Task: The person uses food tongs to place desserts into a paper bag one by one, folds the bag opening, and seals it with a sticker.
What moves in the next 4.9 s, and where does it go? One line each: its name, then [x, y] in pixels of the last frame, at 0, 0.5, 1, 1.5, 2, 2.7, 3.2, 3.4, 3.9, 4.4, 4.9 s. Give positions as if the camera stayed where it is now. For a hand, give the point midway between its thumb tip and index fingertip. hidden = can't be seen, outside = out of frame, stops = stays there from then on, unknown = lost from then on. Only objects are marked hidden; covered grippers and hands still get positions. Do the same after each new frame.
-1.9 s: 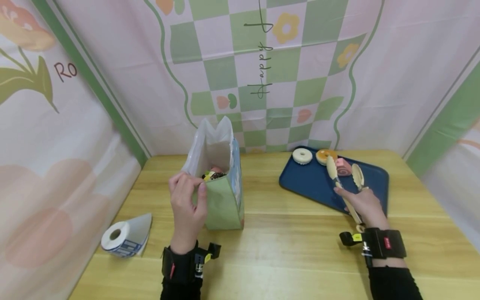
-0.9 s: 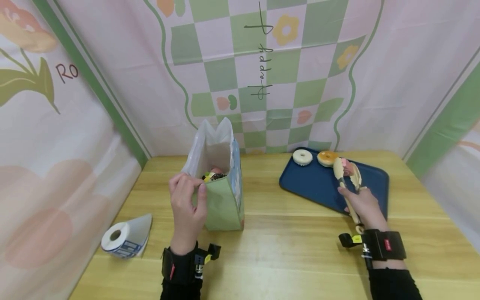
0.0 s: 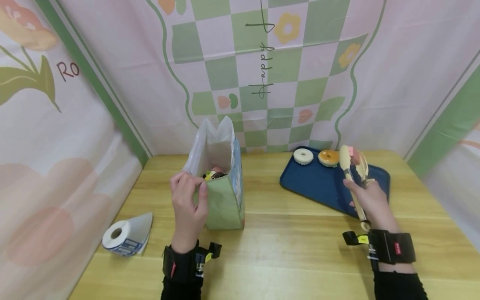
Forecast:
cream and steel food tongs: [358, 181] [356, 178] [355, 175] [347, 173] [334, 174] [320, 166] [303, 164] [294, 164] [279, 164] [262, 165] [253, 166]
pink cake roll: [354, 155] [352, 149] [349, 143] [340, 139] [323, 139] [305, 128] [283, 126] [274, 126] [256, 128] [237, 128] [227, 130]

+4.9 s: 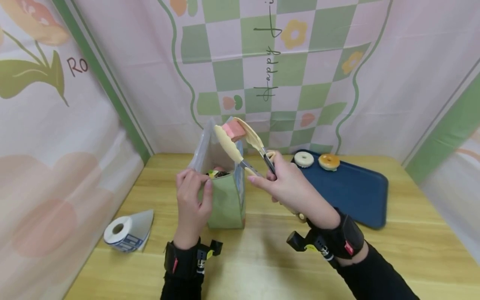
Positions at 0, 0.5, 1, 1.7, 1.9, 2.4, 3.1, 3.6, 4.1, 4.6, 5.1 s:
cream and steel food tongs: [258, 165] [248, 170] [255, 169] [289, 168] [297, 170] [309, 168] [321, 170] [328, 171] [336, 170] [340, 172] [341, 173]
pink cake roll: [233, 130] [220, 137] hidden hidden hidden hidden hidden hidden hidden hidden hidden
right hand: [264, 170] [254, 176] [265, 177] [296, 178] [302, 177] [317, 178] [328, 176] [335, 173] [344, 172] [348, 172] [352, 173]

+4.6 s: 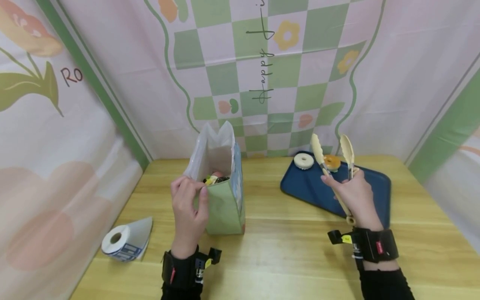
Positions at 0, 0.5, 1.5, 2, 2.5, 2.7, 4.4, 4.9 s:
cream and steel food tongs: [339, 173] [341, 175] [340, 181] [339, 182] [336, 182] [335, 182] [340, 176] [340, 172]
orange glazed donut: [331, 163] [331, 163] [331, 163] [331, 163] [331, 163] [329, 162] [333, 147] [333, 141]
right hand: [348, 174] [351, 175] [349, 182] [349, 183] [347, 184] [346, 185] [347, 174] [347, 171]

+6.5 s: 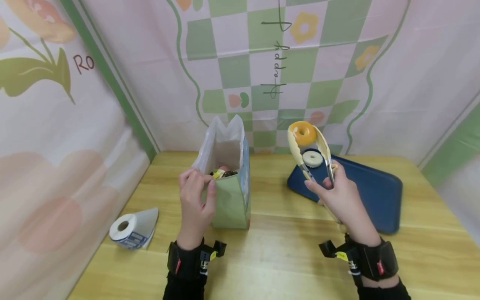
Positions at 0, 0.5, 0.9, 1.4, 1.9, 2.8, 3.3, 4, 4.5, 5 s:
cream and steel food tongs: [318, 170] [304, 170] [292, 169] [279, 171] [263, 174] [269, 171] [294, 170] [318, 167] [323, 165] [323, 166]
orange glazed donut: [303, 133] [283, 132] [265, 129] [246, 127] [228, 132] [234, 152] [237, 162] stops
right hand: [326, 171] [310, 168] [296, 171] [282, 169] [267, 174] [274, 174] [300, 174] [324, 166] [331, 164] [330, 167]

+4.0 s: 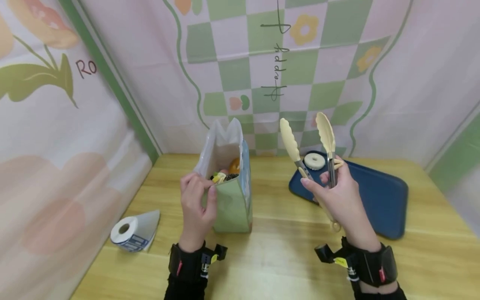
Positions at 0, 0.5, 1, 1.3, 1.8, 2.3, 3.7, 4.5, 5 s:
cream and steel food tongs: [318, 170] [324, 168] [324, 169] [326, 169] [327, 173] [327, 178] [325, 183] [325, 183] [327, 180]
right hand: [325, 169] [332, 167] [331, 170] [335, 168] [337, 172] [337, 179] [333, 184] [333, 182] [334, 178]

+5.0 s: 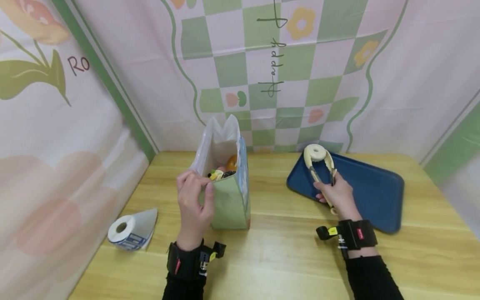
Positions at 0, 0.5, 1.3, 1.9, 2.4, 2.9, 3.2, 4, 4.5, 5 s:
cream and steel food tongs: [324, 176] [325, 171] [325, 165] [321, 163] [316, 162] [308, 165] [302, 167] [286, 173] [273, 179] [262, 182]
white donut: [316, 152] [316, 145] [313, 133] [307, 126] [298, 124] [286, 124] [277, 125] [256, 129] [239, 138] [227, 140]
right hand: [331, 174] [331, 170] [329, 167] [326, 164] [320, 165] [313, 169] [307, 171] [295, 177] [284, 185] [274, 188]

